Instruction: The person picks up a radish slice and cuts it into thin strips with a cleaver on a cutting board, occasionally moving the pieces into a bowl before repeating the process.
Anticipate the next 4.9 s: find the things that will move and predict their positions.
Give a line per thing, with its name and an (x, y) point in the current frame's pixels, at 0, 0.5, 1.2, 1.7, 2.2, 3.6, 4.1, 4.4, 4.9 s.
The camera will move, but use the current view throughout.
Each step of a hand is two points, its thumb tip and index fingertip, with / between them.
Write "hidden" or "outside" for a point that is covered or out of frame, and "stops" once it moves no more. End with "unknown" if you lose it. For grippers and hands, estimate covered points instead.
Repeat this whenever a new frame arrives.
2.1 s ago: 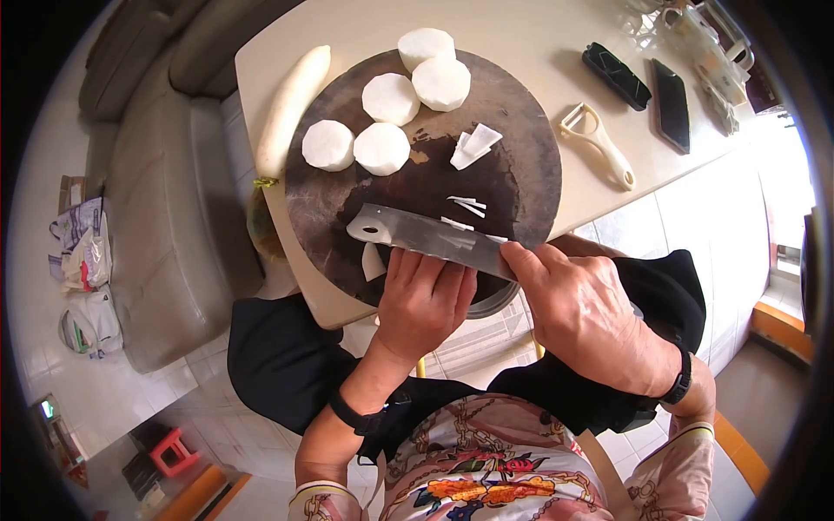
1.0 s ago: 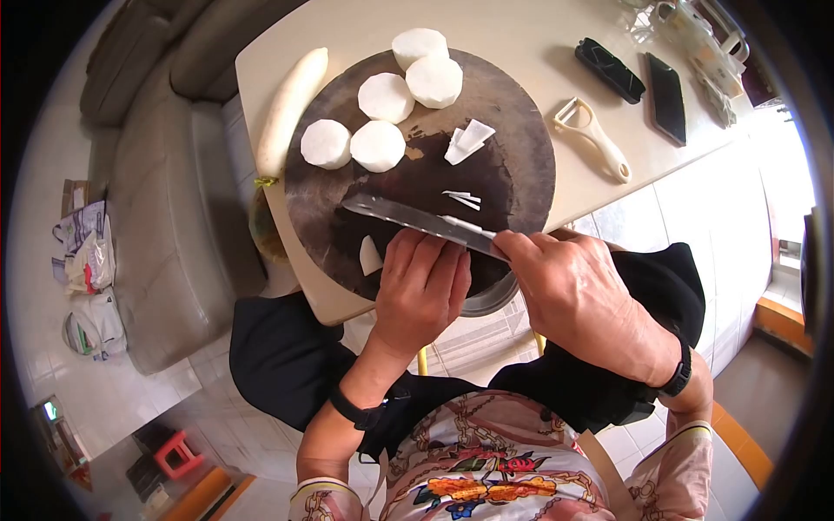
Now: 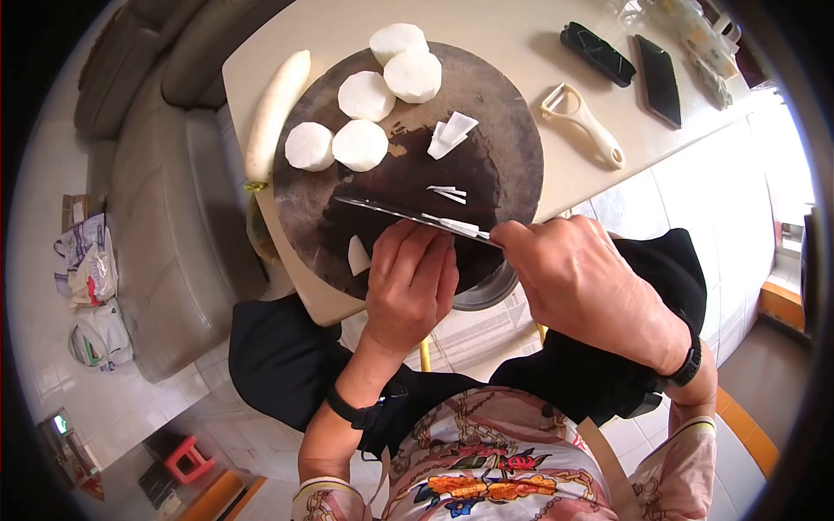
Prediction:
steel cleaver: (420, 219) (426, 209) (427, 239) (417, 230) (407, 239) (413, 255) (399, 255) (415, 260) (418, 263)
left hand: (445, 254)/(444, 233) (447, 252)/(446, 233) (441, 263)/(441, 248) (443, 264)/(440, 249) (442, 263)/(441, 250) (442, 272)/(445, 257) (449, 283)/(448, 263) (446, 285)/(447, 261) (442, 288)/(446, 265)
right hand: (530, 263)/(529, 257) (531, 258)/(529, 248) (538, 279)/(534, 272) (517, 274)/(514, 259) (518, 278)/(505, 262) (528, 297)/(521, 276) (506, 291)/(483, 256) (531, 301)/(511, 279) (535, 302)/(512, 277)

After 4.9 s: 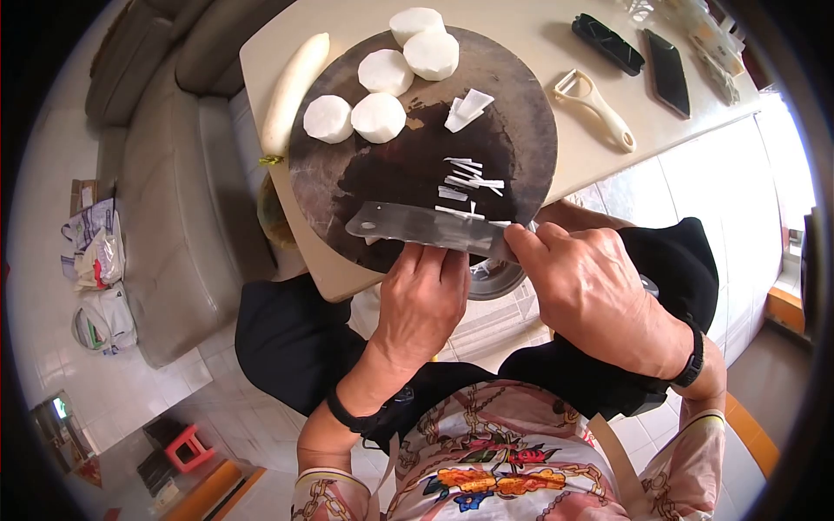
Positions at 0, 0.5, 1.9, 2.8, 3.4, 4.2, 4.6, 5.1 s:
steel cleaver: (434, 229) (435, 226) (428, 229) (431, 227) (445, 214) (447, 210) (441, 227) (439, 218)
right hand: (551, 272)/(529, 244) (552, 271)/(532, 242) (533, 273)/(524, 260) (544, 272)/(545, 269) (549, 264)/(550, 261) (551, 262)/(552, 258) (553, 270)/(553, 268) (537, 265)/(537, 257)

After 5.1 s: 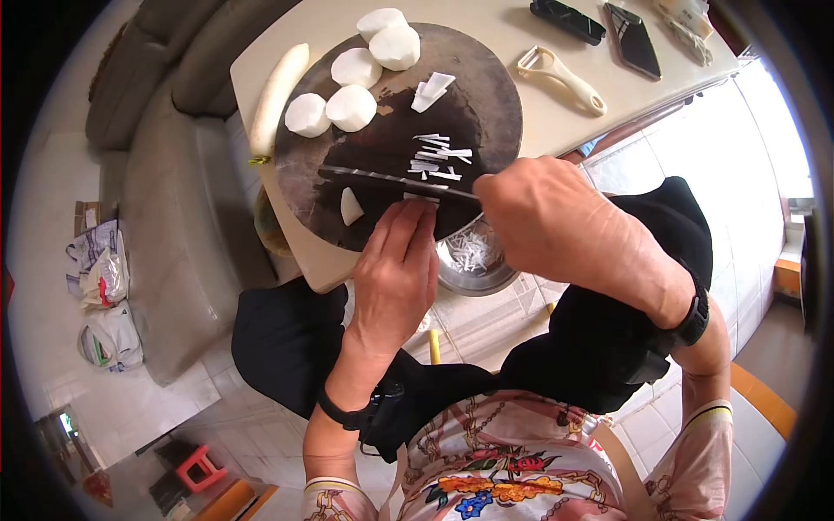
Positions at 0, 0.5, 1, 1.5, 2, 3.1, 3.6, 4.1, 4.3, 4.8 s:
steel cleaver: (405, 184) (415, 188) (413, 178) (402, 209) (402, 216) (429, 167) (403, 185) (404, 181) (401, 208) (409, 229)
left hand: (423, 237)/(430, 210) (424, 237)/(432, 208) (422, 238)/(432, 211) (421, 249)/(430, 220) (423, 249)/(431, 222) (438, 232)/(429, 190) (437, 233)/(432, 191) (423, 239)/(423, 211) (416, 249)/(417, 223) (414, 255)/(417, 238)
right hand: (510, 220)/(509, 214) (530, 220)/(528, 216) (519, 222)/(521, 216) (511, 250)/(509, 248) (520, 257)/(519, 248) (521, 228)/(524, 218) (501, 243)/(505, 239) (513, 226)/(516, 220) (512, 237)/(512, 230) (531, 284)/(523, 263)

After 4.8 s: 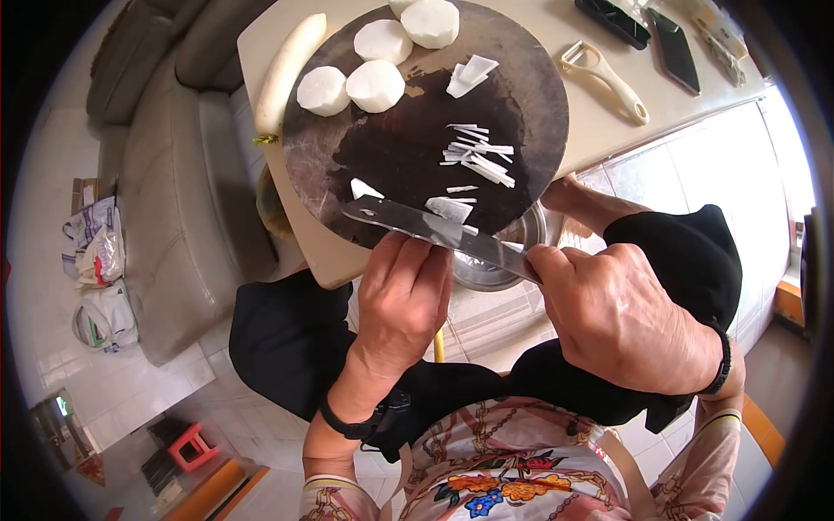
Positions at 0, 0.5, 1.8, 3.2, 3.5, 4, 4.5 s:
steel cleaver: (440, 233) (444, 226) (427, 219) (429, 192) (423, 214) (421, 172) (432, 218)
white radish slice: (447, 211) hidden hidden (448, 213) (445, 217) (439, 222) (432, 227)
left hand: (439, 259)/(445, 242) (450, 260)/(455, 233) (452, 258)/(456, 231) (446, 267)/(455, 225) (444, 267)/(451, 224) (443, 268)/(450, 225) (434, 271)/(438, 243)
right hand: (569, 307)/(565, 285) (573, 285)/(553, 254) (549, 282)/(552, 267) (533, 257)/(534, 249) (544, 280)/(545, 280) (523, 251)/(528, 248) (524, 286)/(537, 287)

